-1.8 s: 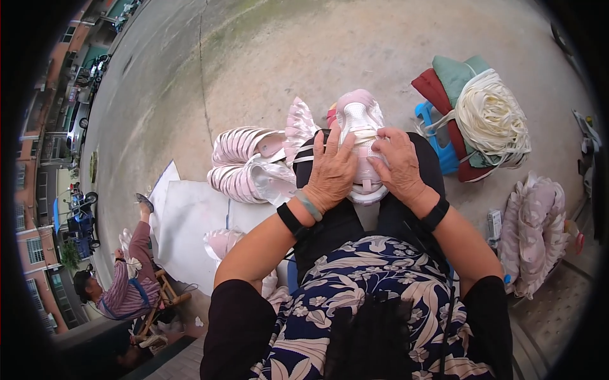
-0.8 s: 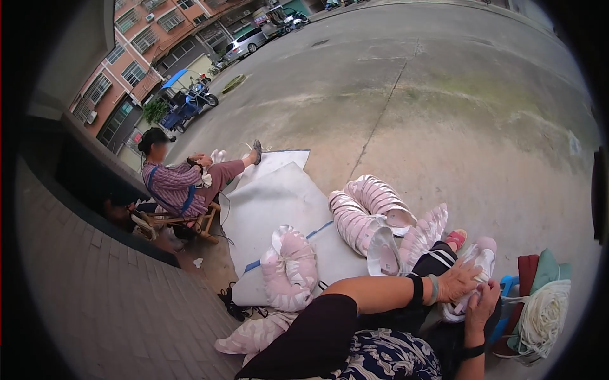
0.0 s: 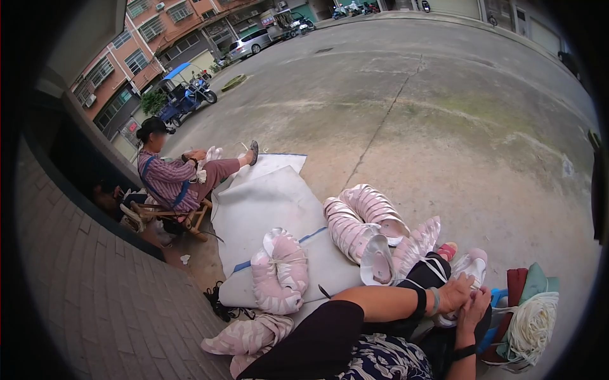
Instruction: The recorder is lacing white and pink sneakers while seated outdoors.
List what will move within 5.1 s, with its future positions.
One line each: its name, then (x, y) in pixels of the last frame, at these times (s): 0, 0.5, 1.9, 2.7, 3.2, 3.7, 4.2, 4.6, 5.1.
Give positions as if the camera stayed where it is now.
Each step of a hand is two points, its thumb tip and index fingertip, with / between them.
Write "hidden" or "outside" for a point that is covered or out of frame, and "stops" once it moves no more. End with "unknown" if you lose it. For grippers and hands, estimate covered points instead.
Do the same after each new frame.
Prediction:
flat cream shoelace: (472, 279) (474, 284) (470, 286) (470, 288) (471, 286) (469, 285) (474, 289) (473, 292) (472, 306)
left hand: (465, 297)/(469, 291) (460, 294)/(466, 285) (448, 278)/(450, 276) (457, 287)/(461, 283) (462, 283)/(461, 281) (456, 276)/(456, 272) (468, 290)/(470, 288) (469, 294)/(468, 293) (470, 300)/(471, 299)
right hand: (470, 298)/(473, 296) (485, 305)/(486, 304) (483, 310)/(488, 305) (484, 308)/(485, 308) (484, 306)/(485, 306) (496, 316)/(496, 317) (464, 301)/(479, 288) (467, 304)/(477, 293) (467, 311)/(476, 301)

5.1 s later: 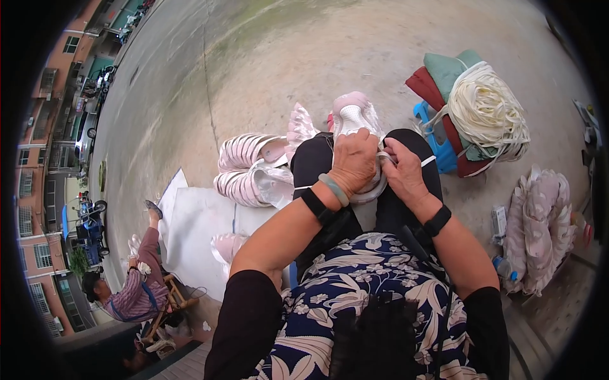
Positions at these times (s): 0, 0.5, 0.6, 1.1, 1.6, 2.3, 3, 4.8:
flat cream shoelace: (383, 152) (362, 143) (360, 141) (362, 140) (365, 137) (370, 141) (361, 141) (368, 136)
left hand: (373, 150)/(372, 148) (228, 214)/(227, 214) (254, 203)/(249, 203) (349, 154)/(346, 140) (355, 159)/(362, 144) (356, 155)/(358, 144) (315, 161)/(314, 164) (413, 164)/(410, 163)
right hand: (384, 160)/(383, 143) (384, 164)/(389, 146) (383, 163)/(388, 144) (379, 142)/(379, 137) (382, 134)/(383, 132) (387, 124)/(386, 128) (378, 139)/(382, 136) unknown

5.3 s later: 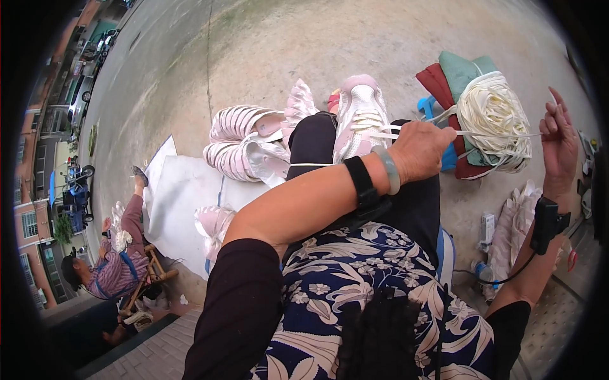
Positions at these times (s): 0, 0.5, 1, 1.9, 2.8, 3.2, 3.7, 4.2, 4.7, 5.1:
white and pink sneaker upper: (362, 125) (362, 125) (362, 125) (360, 130) (357, 127) (359, 127) (357, 128) (359, 150) (363, 129) (362, 129)
flat cream shoelace: (372, 123) (371, 122) (414, 130) (365, 117) (357, 114) (359, 113) (356, 111) (409, 116) (366, 121) (364, 121)
left hand: (439, 148)/(445, 144) (442, 146)/(453, 138) (399, 95)/(407, 84) (349, 55)/(348, 35) (307, 53)/(303, 35) (307, 48)/(299, 32) (321, 39)/(311, 22) (390, 71)/(397, 49) (348, 156)/(352, 146) (347, 142)/(352, 130)
right hand: (558, 109)/(548, 87) (564, 111)/(556, 91) (559, 97)/(547, 84) (382, 136)/(383, 132) (381, 133)/(381, 130) (379, 133)/(379, 130) (371, 131)/(372, 128) (365, 135)/(363, 127) (378, 139)/(374, 128) (372, 136)/(372, 128)

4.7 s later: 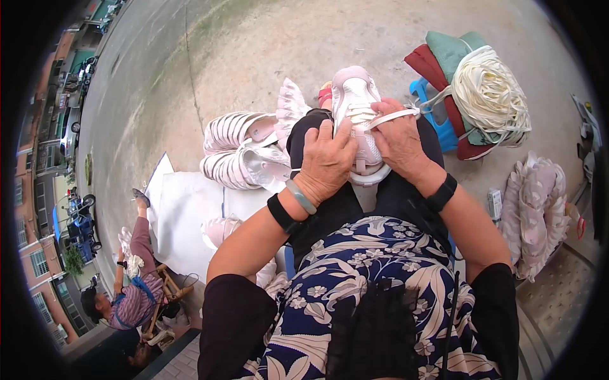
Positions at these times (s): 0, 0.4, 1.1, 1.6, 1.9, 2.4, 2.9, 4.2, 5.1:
left hand: (348, 154)/(352, 144) (346, 140)/(349, 127) (350, 135)/(351, 127) (357, 135)/(354, 128) (356, 135)/(352, 128) (354, 130)/(349, 126) (222, 143)/(222, 142) (260, 168)/(257, 171) (194, 168)/(200, 177)
right hand: (377, 133)/(372, 122) (371, 130)/(369, 122) (369, 128)/(369, 124) (368, 132)/(368, 127) (367, 133)/(364, 121) (370, 131)/(369, 123) (480, 110)/(471, 106) (425, 144)/(424, 142) (518, 134)/(515, 138)

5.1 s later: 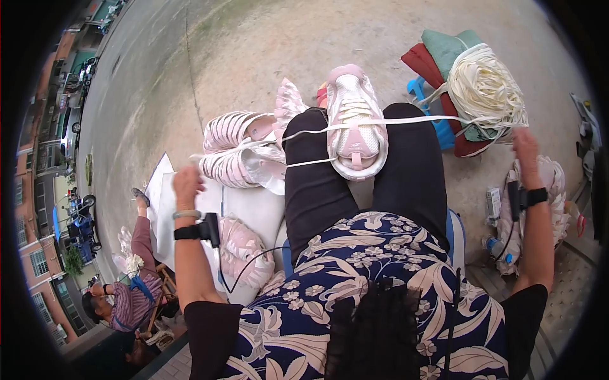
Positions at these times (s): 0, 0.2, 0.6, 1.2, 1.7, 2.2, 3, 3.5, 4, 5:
left hand: (193, 166)/(199, 174) (289, 168)/(288, 183) (329, 103)/(329, 115) (322, 126)/(325, 131) (325, 130)/(328, 133) (328, 129)/(330, 138) (338, 125)/(333, 126) (342, 143)/(337, 125) (338, 141)/(340, 126) (331, 131)/(326, 118)
right hand: (514, 129)/(511, 134) (430, 147)/(430, 158) (383, 111)/(378, 116) (383, 115)/(381, 117) (385, 116)/(384, 117) (380, 122)/(385, 119) (383, 125)/(386, 123) (350, 135)/(352, 134) (350, 139)/(352, 138) (403, 161)/(403, 143)

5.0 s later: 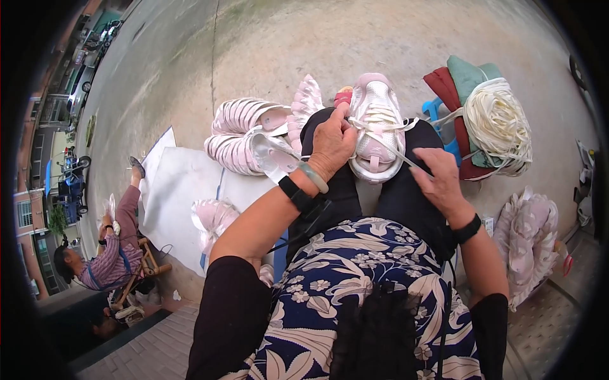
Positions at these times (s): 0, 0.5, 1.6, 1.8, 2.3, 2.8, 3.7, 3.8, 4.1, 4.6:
flat cream shoelace: (378, 123) (377, 124) (377, 123) (378, 123) (377, 123) (371, 113) (372, 118) (371, 118) (371, 119) (376, 121)
left hand: (353, 128)/(350, 115) (348, 123)/(348, 122) (348, 133)/(350, 128) (352, 138)/(350, 135) (354, 144)/(352, 136) (353, 129)/(355, 122) (366, 123)/(367, 125) (366, 122)/(366, 125) (363, 118)/(356, 124) (355, 115)/(341, 123)
right hand: (416, 170)/(419, 153) (406, 165)/(407, 158) (407, 158)/(407, 165) (406, 153)/(406, 159) (391, 145)/(390, 141) (368, 131)/(369, 130) (377, 121)/(380, 123) (376, 121)/(379, 123) (378, 124)/(380, 126) (389, 142)/(390, 139)

